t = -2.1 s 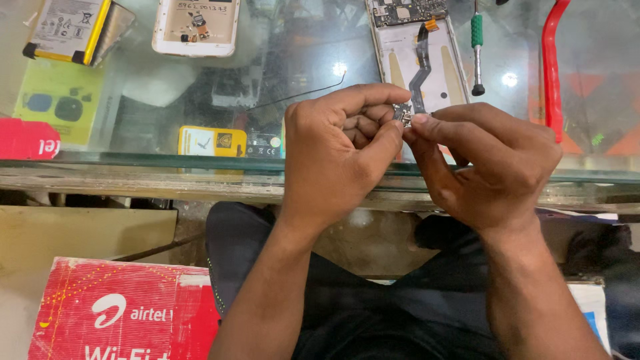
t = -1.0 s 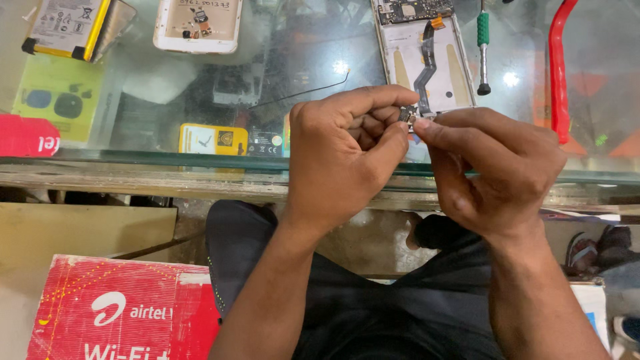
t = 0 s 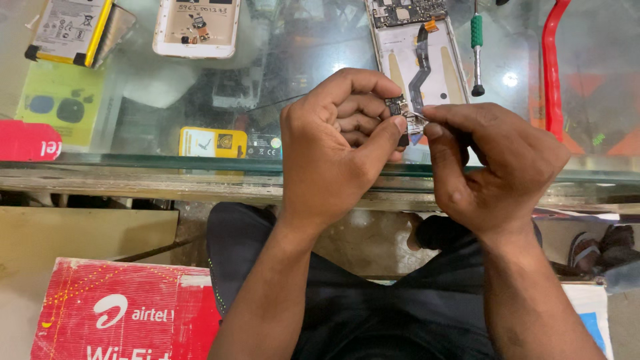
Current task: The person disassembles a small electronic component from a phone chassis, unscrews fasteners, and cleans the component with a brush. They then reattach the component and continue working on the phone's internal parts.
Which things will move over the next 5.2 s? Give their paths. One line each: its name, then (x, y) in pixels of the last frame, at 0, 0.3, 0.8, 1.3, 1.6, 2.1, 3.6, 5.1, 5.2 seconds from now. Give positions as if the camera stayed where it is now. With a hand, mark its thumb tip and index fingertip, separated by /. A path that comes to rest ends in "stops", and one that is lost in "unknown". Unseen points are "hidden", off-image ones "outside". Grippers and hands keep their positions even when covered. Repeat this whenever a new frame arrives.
small black circuit board: (400, 116) (400, 116) (395, 113) (402, 113) (378, 136) (366, 116) (433, 78) (419, 87) (420, 88)
long metal tweezers: (440, 124) (440, 121) (526, 141) (535, 104) (533, 130) (517, 121) (531, 160) (514, 184) (521, 181)
left hand: (401, 115)/(399, 94) (401, 116)/(401, 81) (398, 114)/(396, 83) (406, 113)/(407, 81) (381, 135)/(371, 120) (362, 129)/(356, 107) (434, 96)/(433, 52) (423, 97)/(414, 72) (421, 98)/(414, 75)
right hand: (437, 116)/(434, 110) (441, 113)/(439, 108) (525, 137)/(598, 56) (552, 101)/(480, 110) (463, 103)/(441, 101) (446, 104)/(429, 94) (471, 85)/(493, 95) (442, 102)/(461, 112) (442, 102)/(460, 112)

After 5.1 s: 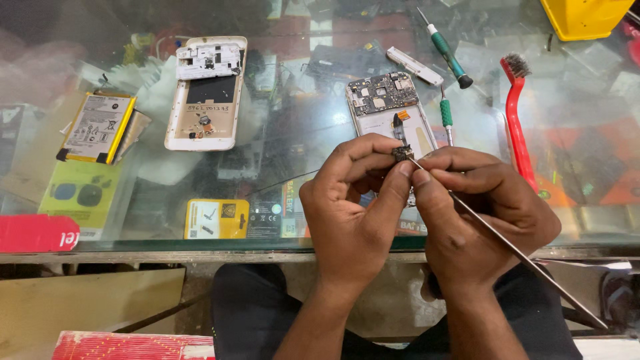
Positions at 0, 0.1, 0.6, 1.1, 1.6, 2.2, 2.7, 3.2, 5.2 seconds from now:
long metal tweezers: (505, 242) (511, 239) (511, 240) (528, 232) (472, 216) (472, 211) (473, 212) (476, 215) (479, 215)
left hand: (407, 163)/(397, 142) (406, 164)/(397, 144) (404, 164)/(396, 144) (407, 163)/(397, 142) (386, 151)/(381, 128) (487, 251)/(482, 212) (490, 187)/(484, 154) (484, 172)/(476, 142) unknown
right hand: (426, 166)/(445, 174) (426, 166)/(444, 174) (428, 164)/(446, 173) (452, 151)/(466, 158) (410, 156)/(425, 131) (411, 149)/(428, 128) stops

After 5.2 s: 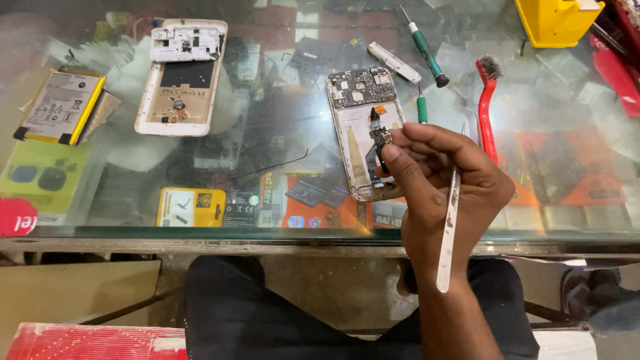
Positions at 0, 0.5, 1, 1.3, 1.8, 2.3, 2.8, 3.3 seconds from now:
long metal tweezers: (451, 212) (454, 207) (455, 205) (455, 201) (518, 235) (498, 212) (484, 202) (478, 207)
right hand: (393, 146)/(411, 126) (395, 142)/(411, 124) (398, 140)/(413, 123) (398, 138)/(412, 120) (502, 149)/(443, 118) (445, 148)/(450, 134) (409, 152)/(419, 148) (393, 147)/(404, 155)

